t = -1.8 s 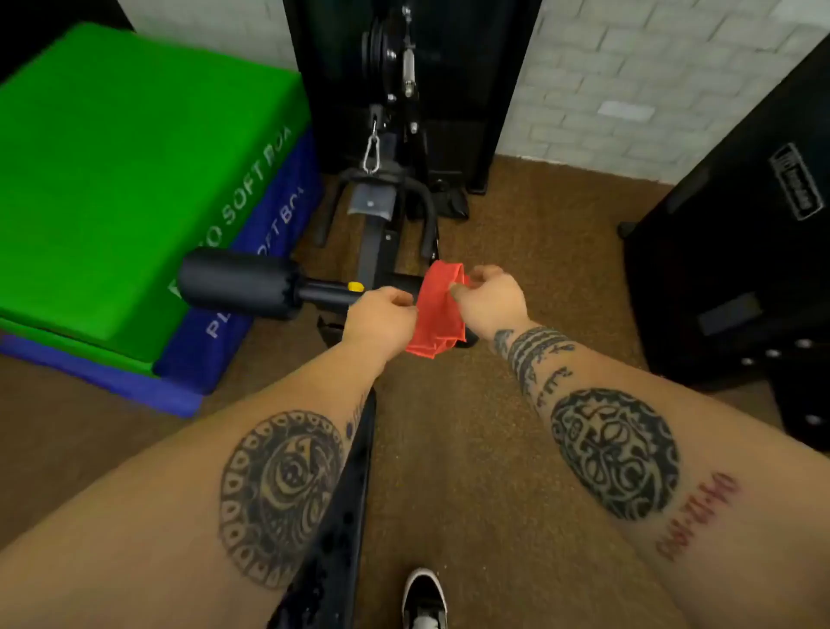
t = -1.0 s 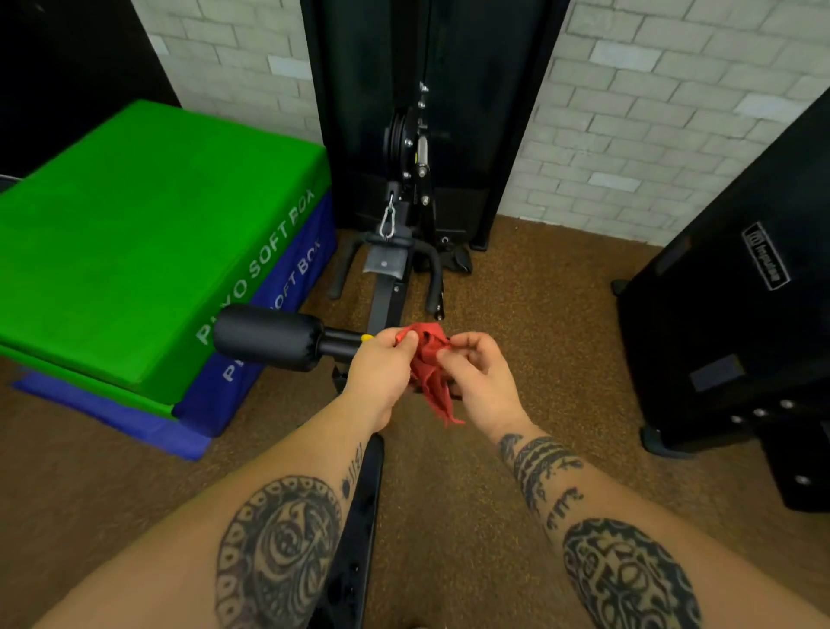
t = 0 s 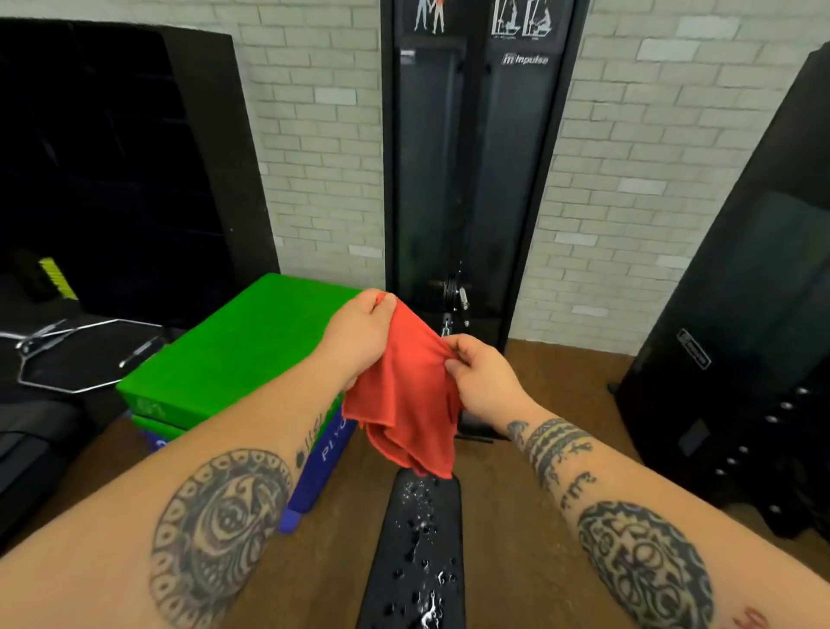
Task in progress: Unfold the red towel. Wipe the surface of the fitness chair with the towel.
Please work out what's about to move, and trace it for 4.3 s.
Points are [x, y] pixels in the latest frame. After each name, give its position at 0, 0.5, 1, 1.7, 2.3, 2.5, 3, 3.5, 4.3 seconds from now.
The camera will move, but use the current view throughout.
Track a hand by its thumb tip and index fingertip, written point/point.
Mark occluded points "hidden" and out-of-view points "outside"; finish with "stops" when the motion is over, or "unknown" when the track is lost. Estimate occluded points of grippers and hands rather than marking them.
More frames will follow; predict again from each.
red towel: [407, 386] [383, 374] [363, 439] [393, 474] [397, 492] [409, 489] [434, 551] [482, 546] [455, 505]
left hand: [389, 290]/[395, 300] [328, 287]/[335, 301] [310, 405]/[320, 415] [384, 460]/[388, 452] [384, 471]/[399, 468] [385, 471]/[405, 464] [426, 528]/[423, 529] [419, 545]/[422, 540] [420, 532]/[406, 510]
right hand: [448, 362]/[431, 351] [425, 392]/[422, 400] [400, 409]/[404, 427] [397, 459]/[386, 459] [390, 487]/[386, 473] [402, 480]/[403, 471] [432, 527]/[426, 519] [481, 517]/[480, 518] [451, 499]/[450, 489]

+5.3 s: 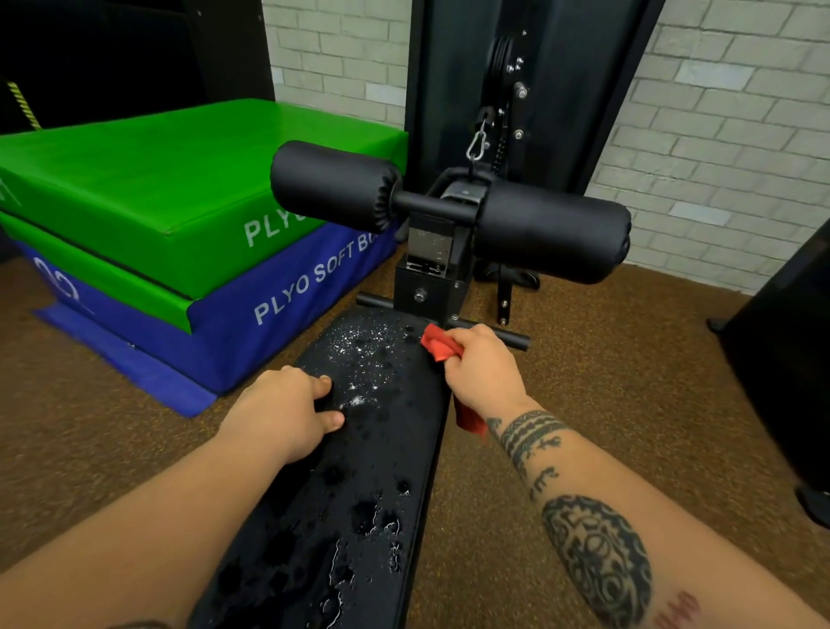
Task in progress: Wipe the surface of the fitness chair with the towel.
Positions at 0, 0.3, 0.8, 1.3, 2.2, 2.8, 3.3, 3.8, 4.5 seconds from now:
red towel: [451, 363] [451, 360] [446, 361] [450, 357] [444, 454] [434, 432] [483, 469] [416, 355] [423, 328]
left hand: [344, 411]/[331, 370] [343, 411]/[331, 371] [343, 409]/[331, 371] [344, 410]/[331, 372] [343, 411]/[330, 375] [342, 410]/[328, 373] [342, 409]/[328, 370] [301, 383]/[282, 384] [300, 381]/[277, 370]
right hand: [446, 348]/[441, 336] [446, 344]/[440, 330] [430, 336]/[445, 360] [445, 347]/[437, 335] [449, 435]/[428, 413] [429, 425]/[402, 418] [459, 442]/[429, 445] [410, 354]/[395, 347] [418, 325]/[413, 315]

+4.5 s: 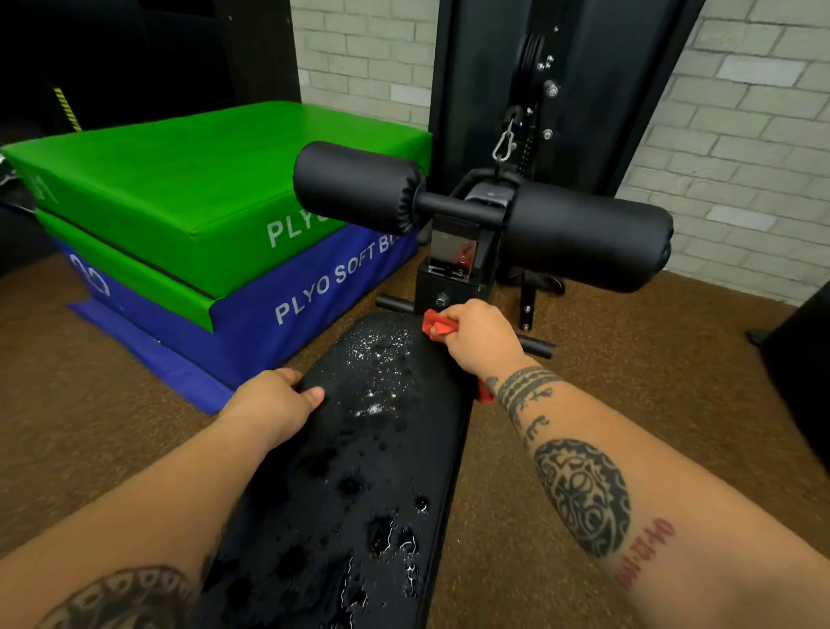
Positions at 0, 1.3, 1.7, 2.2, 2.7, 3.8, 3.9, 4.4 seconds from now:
red towel: [445, 333] [395, 312] [415, 307] [446, 322] [471, 347] [253, 524] [261, 516] [333, 435]
left hand: [318, 384]/[295, 372] [319, 382]/[298, 371] [318, 382]/[295, 371] [317, 381]/[296, 371] [318, 382]/[295, 374] [247, 429]/[275, 418] [217, 418]/[259, 413] [283, 332]/[278, 347]
right hand: [440, 330]/[435, 320] [401, 317]/[389, 310] [425, 309]/[404, 301] [439, 294]/[419, 297] [449, 315]/[429, 317] [226, 489]/[285, 438] [289, 445]/[292, 442] [395, 358]/[373, 341]

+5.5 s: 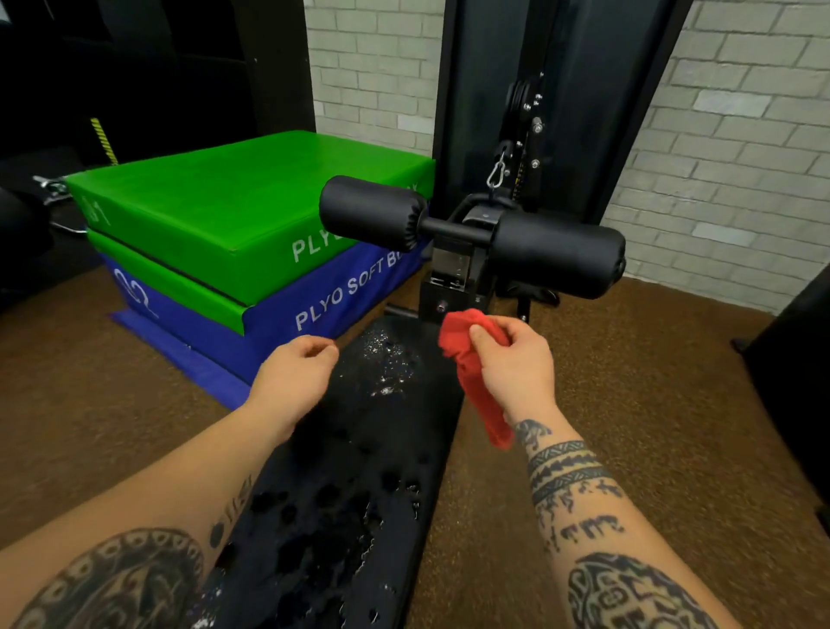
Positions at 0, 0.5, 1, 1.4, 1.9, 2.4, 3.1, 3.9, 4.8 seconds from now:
red towel: [472, 366] [423, 364] [439, 399] [455, 439] [440, 478] [444, 498] [444, 583] [472, 390] [418, 386]
left hand: [335, 344]/[340, 347] [317, 389]/[312, 373] [317, 388]/[310, 374] [318, 385]/[309, 373] [319, 391]/[307, 377] [306, 489]/[306, 437] [308, 496]/[313, 442] [304, 497]/[306, 444] [304, 495]/[313, 444]
right hand: [477, 323]/[478, 317] [418, 362]/[421, 358] [438, 392]/[432, 386] [449, 421]/[437, 408] [430, 454]/[422, 443] [421, 473]/[424, 450] [425, 538]/[432, 534] [468, 367]/[464, 360] [427, 396]/[412, 383]

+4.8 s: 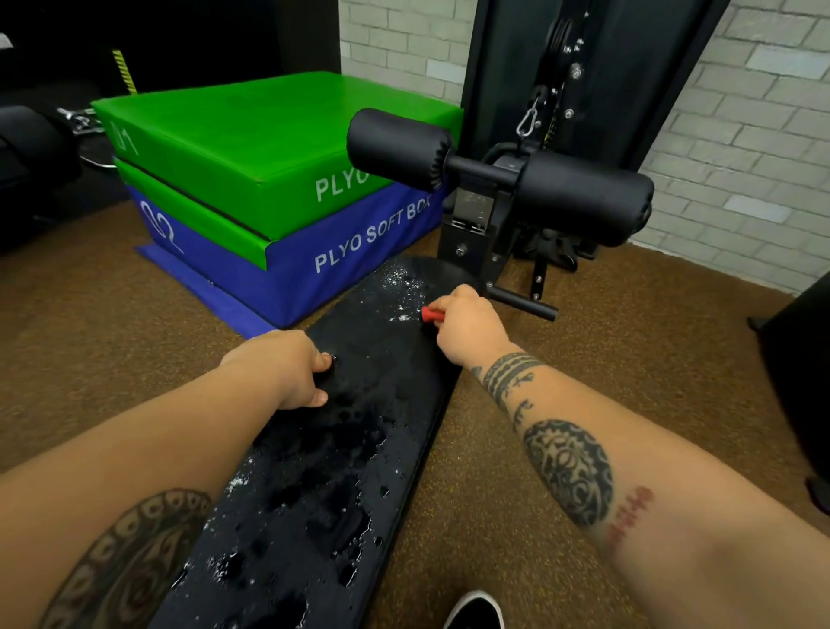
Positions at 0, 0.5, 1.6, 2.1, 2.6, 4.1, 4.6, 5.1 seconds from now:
red towel: [433, 315] [452, 393] [451, 499] [333, 390] [320, 367] [332, 329] [353, 366] [445, 382]
left hand: [325, 396]/[333, 357] [325, 394]/[332, 356] [332, 361]/[317, 346] [333, 327]/[340, 315] [344, 352]/[347, 337] [346, 305]/[333, 313] [366, 331]/[355, 330] [463, 328]/[450, 349]
right hand: [441, 324]/[428, 313] [426, 365]/[410, 351] [405, 466]/[394, 460] [459, 307]/[383, 336] [403, 379]/[452, 336] [404, 377]/[449, 332] [420, 371]/[453, 336] [470, 344]/[461, 349]

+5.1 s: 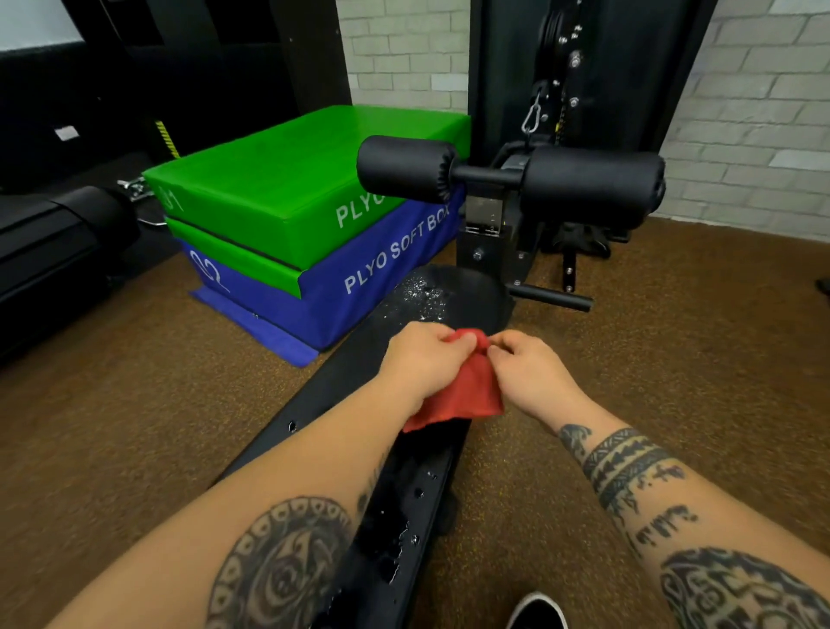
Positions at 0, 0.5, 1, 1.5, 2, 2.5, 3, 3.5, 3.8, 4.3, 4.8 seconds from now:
red towel: [467, 384] [488, 359] [416, 372] [420, 382] [452, 443] [439, 461] [434, 424] [457, 465] [440, 538] [452, 588] [409, 490]
left hand: [476, 330]/[467, 352] [345, 321]/[350, 330] [334, 365]/[324, 347] [316, 370]/[301, 360] [277, 420]/[285, 416] [256, 444]/[267, 450] [258, 433]/[266, 432] [254, 430]/[258, 430] [256, 429]/[260, 427] [256, 431]/[258, 431] [271, 439]/[275, 439]
right hand: [487, 345]/[480, 351] [476, 340]/[485, 318] [411, 378]/[396, 377] [428, 386]/[407, 382] [443, 440]/[420, 426] [426, 450]/[409, 432] [418, 414]/[411, 404] [425, 434]/[405, 430] [434, 520]/[392, 511] [415, 547]/[387, 535] [397, 483]/[373, 472]

